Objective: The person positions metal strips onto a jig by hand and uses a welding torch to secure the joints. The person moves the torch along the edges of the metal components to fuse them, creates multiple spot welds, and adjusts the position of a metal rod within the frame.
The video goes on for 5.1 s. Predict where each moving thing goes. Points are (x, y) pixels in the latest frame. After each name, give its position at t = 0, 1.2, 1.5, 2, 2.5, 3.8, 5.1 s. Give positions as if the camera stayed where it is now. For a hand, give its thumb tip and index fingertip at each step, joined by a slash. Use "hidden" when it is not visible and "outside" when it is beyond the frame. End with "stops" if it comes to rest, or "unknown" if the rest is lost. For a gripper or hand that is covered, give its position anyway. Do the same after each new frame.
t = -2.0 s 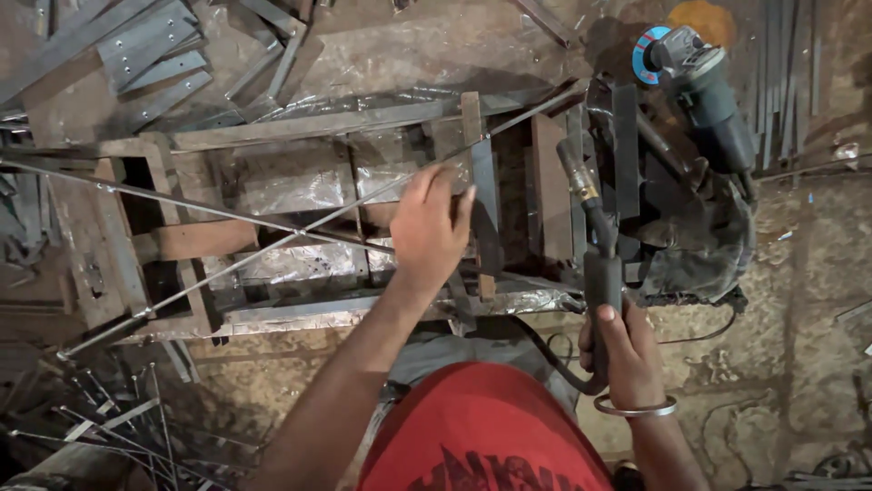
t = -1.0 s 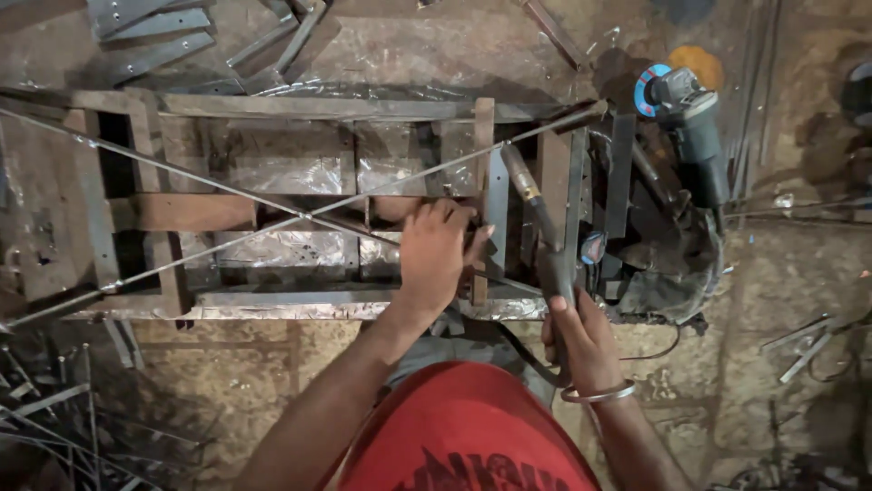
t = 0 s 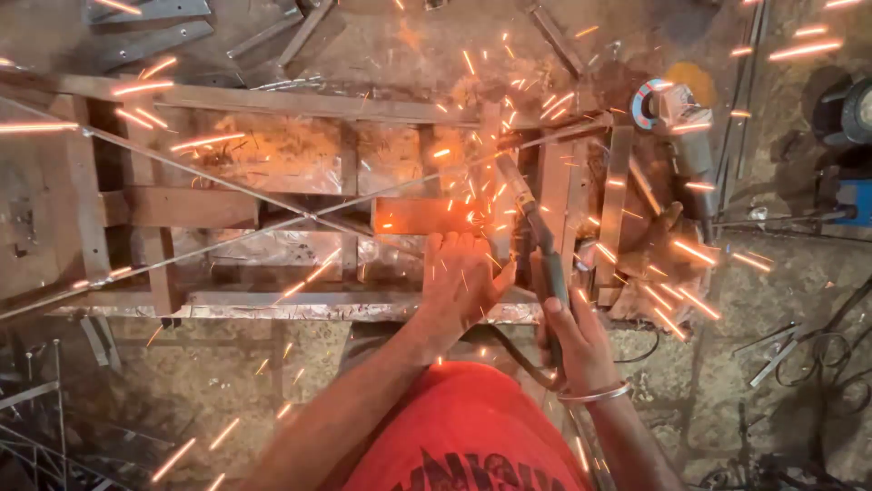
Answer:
welding torch: (544, 251) (583, 271) (591, 276) (608, 277) (574, 277) (525, 309) (528, 304)
short flat metal strip with holes: (501, 218) (459, 181) (458, 156) (442, 165) (428, 166) (371, 155) (371, 155)
left hand: (513, 264)/(489, 270) (441, 195)/(414, 205) (480, 184)/(443, 183) (462, 266)/(459, 212) (449, 258)/(455, 215) (521, 341)/(523, 340) (516, 337)/(532, 330)
right hand: (554, 298)/(545, 308) (587, 316)/(576, 320) (596, 326)/(583, 330) (612, 328)/(599, 336) (585, 326)/(577, 328) (552, 361)/(546, 348) (554, 351)/(550, 357)

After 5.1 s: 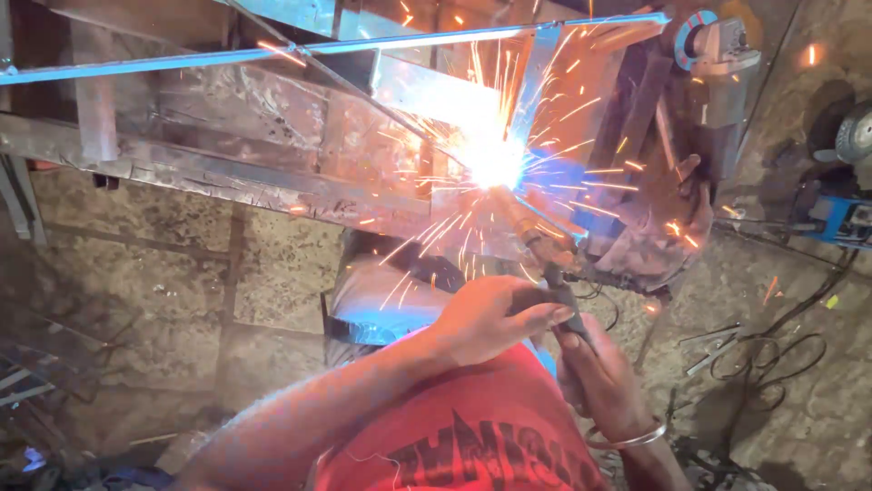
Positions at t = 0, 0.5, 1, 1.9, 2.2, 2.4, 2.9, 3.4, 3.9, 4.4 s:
welding torch: (556, 284) (559, 289) (566, 290) (570, 292) (570, 290) (569, 289) (569, 287) (577, 292) stops
left hand: (557, 315)/(561, 309) (569, 323)/(555, 323) stops

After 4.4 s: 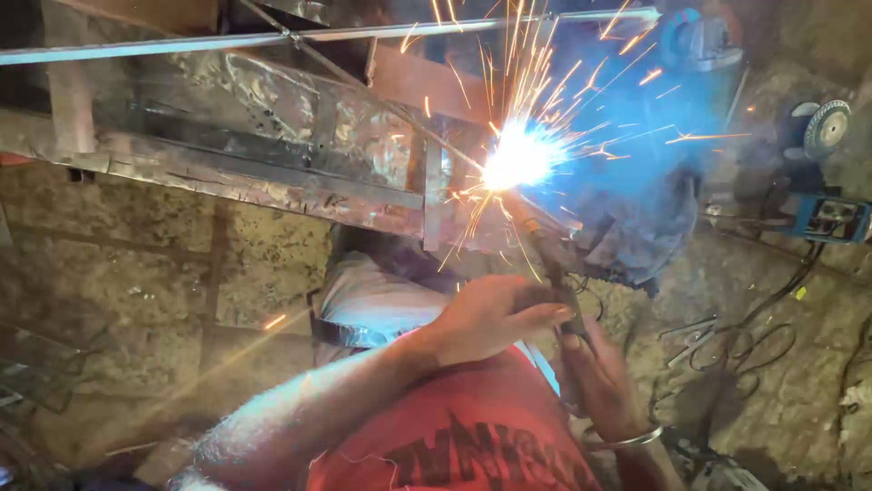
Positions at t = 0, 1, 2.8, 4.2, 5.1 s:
welding torch: (563, 289) (567, 293) (629, 319) (650, 281) (640, 283)
left hand: (562, 315)/(564, 306) (569, 320)/(561, 314) (621, 370)/(596, 339) (650, 387)/(636, 304) (629, 391)/(626, 304)
right hand: (571, 333)/(554, 333) (579, 340)/(566, 340) (652, 316)/(633, 309) (660, 324)/(628, 324) (649, 324)/(616, 320)

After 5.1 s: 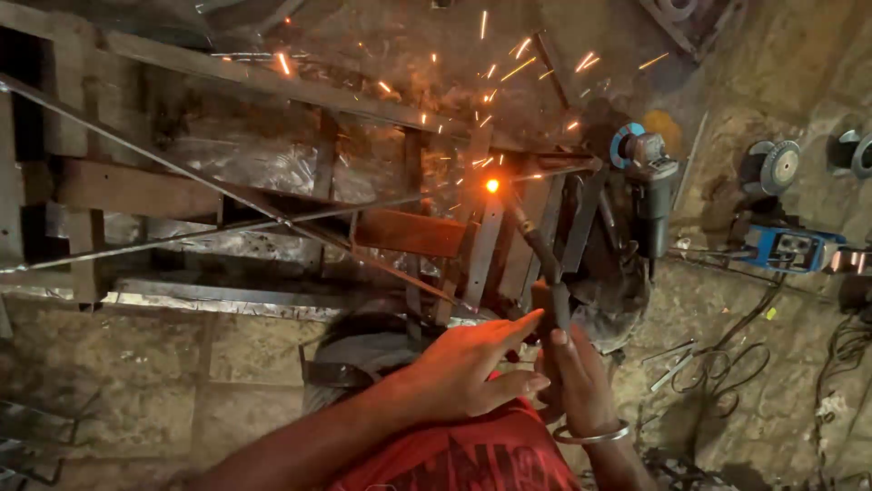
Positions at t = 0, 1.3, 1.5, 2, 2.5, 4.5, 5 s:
right hand: (562, 328)/(538, 326) (560, 328)/(537, 317) (560, 330)/(538, 320) (562, 328)/(539, 317) (561, 321)/(539, 306) unknown

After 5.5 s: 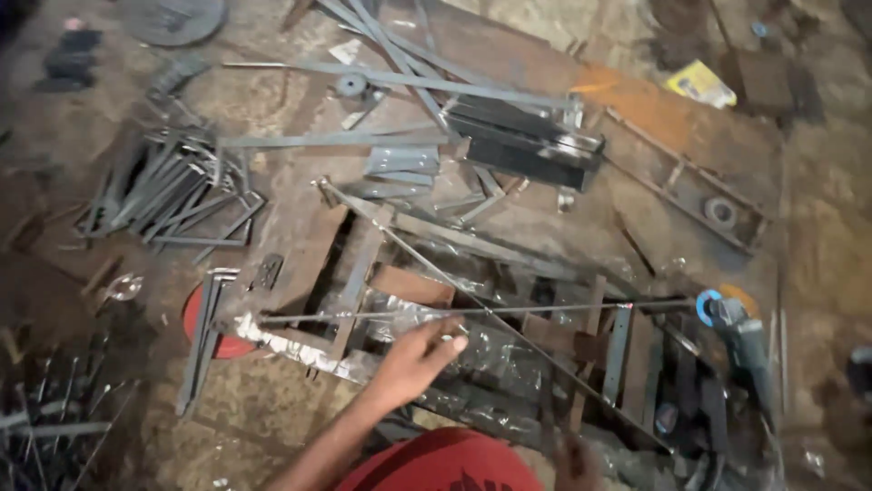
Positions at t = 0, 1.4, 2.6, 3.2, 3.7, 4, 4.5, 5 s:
welding torch: hidden (749, 427) (749, 427) (749, 427) (749, 427) (749, 427) (749, 427) (723, 411)
left hand: (465, 349)/(461, 326) (457, 192)/(444, 186) (481, 278)/(484, 256) (495, 396)/(485, 356) (505, 426)/(496, 387) (491, 426)/(482, 389) (431, 432)/(420, 403) (420, 414)/(411, 388)

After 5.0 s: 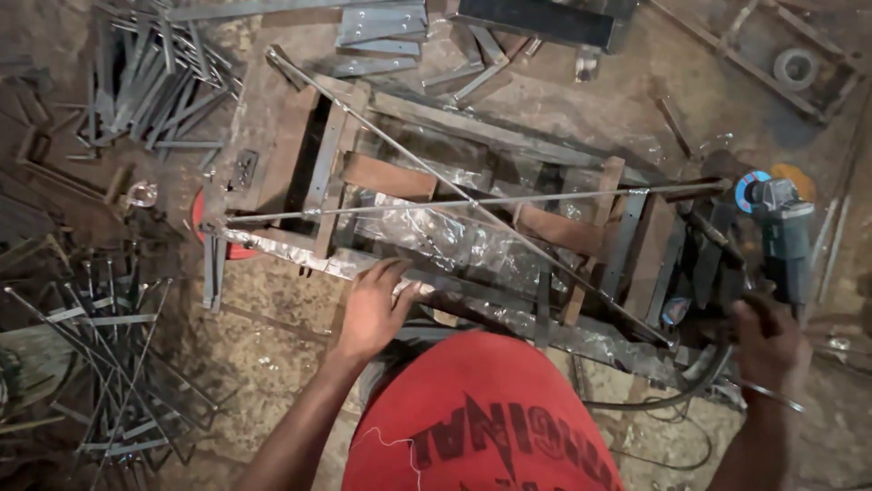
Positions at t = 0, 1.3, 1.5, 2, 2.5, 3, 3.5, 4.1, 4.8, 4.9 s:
welding torch: (753, 293) (535, 258) (506, 253) (420, 252) (421, 244) (423, 233) (417, 238) stops
left hand: (414, 286)/(406, 262) (384, 213)/(383, 182) (371, 198)/(364, 160) (404, 223)/(385, 161) (415, 239)/(385, 170) (415, 236)/(391, 183) (414, 237)/(390, 176) (414, 235)/(385, 173) (412, 232)/(378, 192) (413, 231)/(375, 183)

